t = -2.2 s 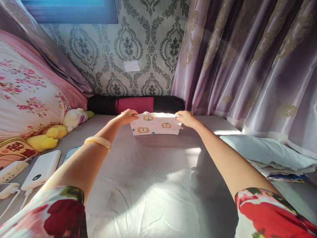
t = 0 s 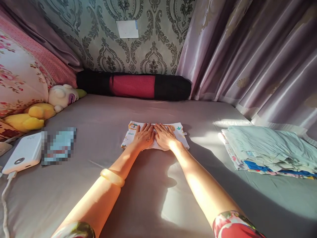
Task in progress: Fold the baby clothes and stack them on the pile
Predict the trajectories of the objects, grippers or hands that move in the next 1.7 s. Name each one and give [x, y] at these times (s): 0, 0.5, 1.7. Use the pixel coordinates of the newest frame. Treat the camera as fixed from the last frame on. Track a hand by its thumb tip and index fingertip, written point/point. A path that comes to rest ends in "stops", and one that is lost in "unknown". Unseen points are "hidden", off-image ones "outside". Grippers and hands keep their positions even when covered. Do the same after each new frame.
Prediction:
left hand: [153, 132]/[154, 126] [152, 132]/[149, 126] [140, 128]/[136, 124]
right hand: [157, 133]/[154, 126] [160, 132]/[159, 126] [172, 128]/[175, 124]

